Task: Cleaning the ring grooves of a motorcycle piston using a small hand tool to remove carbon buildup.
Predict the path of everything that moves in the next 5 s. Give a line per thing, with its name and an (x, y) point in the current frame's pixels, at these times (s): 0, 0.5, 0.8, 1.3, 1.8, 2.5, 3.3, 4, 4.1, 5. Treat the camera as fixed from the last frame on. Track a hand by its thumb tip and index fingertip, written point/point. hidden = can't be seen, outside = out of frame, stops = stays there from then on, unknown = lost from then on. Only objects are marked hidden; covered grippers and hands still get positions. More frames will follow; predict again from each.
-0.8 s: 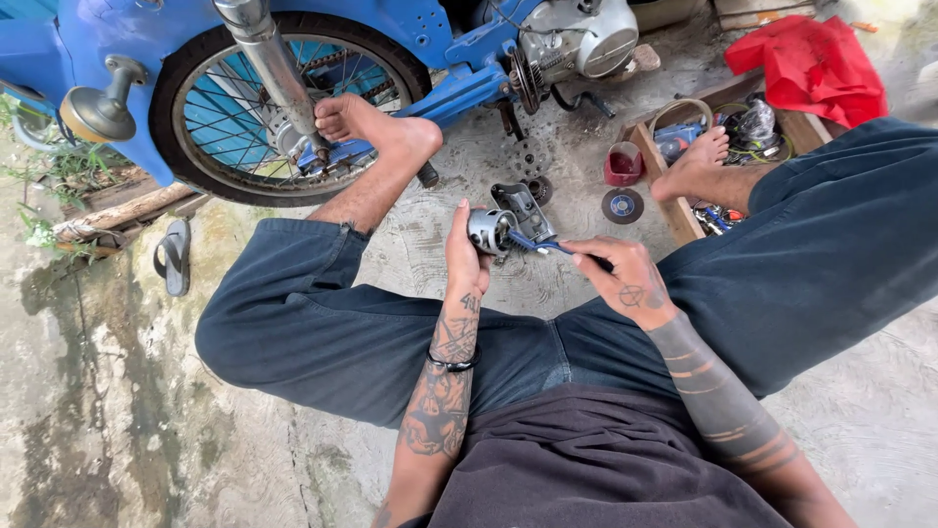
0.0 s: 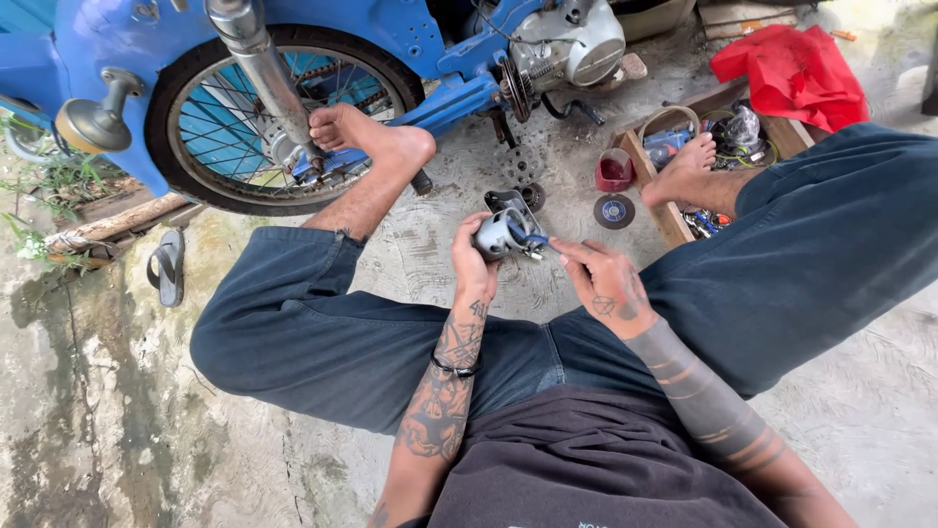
silver motorcycle piston: (500, 235) (493, 236) (472, 233) (490, 234) (489, 235) (498, 239) (491, 244) (492, 244) (491, 247) (497, 253)
blue toothbrush-like cleaning tool: (545, 243) (555, 250) (539, 252) (542, 241) (535, 245) (539, 242) (537, 259) (530, 259) (536, 254) (524, 261)
left hand: (477, 220)/(488, 213) (467, 231)/(477, 217) (439, 230)/(452, 217) (462, 224)/(477, 215) (460, 227)/(473, 218) (476, 227)/(491, 220) (466, 227)/(484, 218) (470, 225)/(493, 216) (470, 225)/(489, 223) (483, 230)/(495, 232)
right hand: (567, 255)/(553, 242) (565, 258)/(553, 243) (562, 263)/(550, 250) (571, 260)/(555, 244) (566, 260)/(551, 250) (574, 258)/(555, 248) (562, 267)/(540, 255) (549, 273)/(529, 263) (562, 258)/(539, 248) (533, 268)/(519, 259)

